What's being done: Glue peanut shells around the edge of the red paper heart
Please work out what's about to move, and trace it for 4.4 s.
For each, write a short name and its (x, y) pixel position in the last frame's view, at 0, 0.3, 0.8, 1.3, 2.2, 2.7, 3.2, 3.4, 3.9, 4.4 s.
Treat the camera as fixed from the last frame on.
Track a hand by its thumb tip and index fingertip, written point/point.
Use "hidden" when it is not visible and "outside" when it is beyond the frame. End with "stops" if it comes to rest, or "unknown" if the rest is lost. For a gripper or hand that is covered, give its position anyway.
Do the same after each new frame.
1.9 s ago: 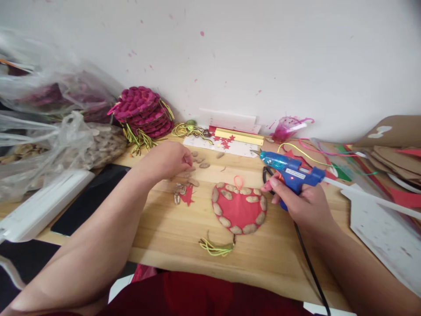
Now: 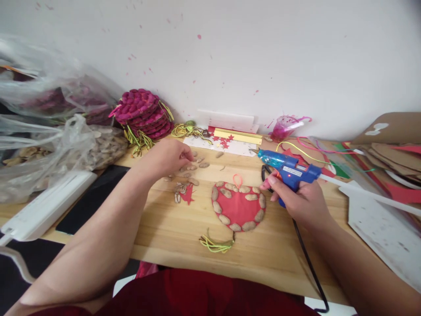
blue hot glue gun: (289, 169) (289, 169) (289, 170) (290, 170) (291, 169) (291, 167) (296, 167) (299, 169) (292, 176) (296, 185)
peanut shell: hidden hidden hidden hidden (199, 161) (210, 150) (225, 159) (240, 171) (257, 189) (256, 198)
left hand: (185, 161)/(190, 161) (187, 164)/(191, 167) (186, 164)/(190, 166) (187, 161)/(191, 163) (195, 163)/(195, 164) (211, 150)/(207, 159) (224, 161)/(221, 159) (240, 173)/(235, 168) (252, 192)/(252, 187) (250, 200)/(258, 194)
right hand: (267, 177)/(269, 179) (266, 177)/(269, 180) (267, 177)/(269, 180) (266, 176)/(269, 180) (268, 176)/(269, 179) (270, 173)/(270, 179) (272, 172)/(272, 175) (270, 178)/(272, 176) (251, 204)/(256, 192) (248, 216)/(252, 205)

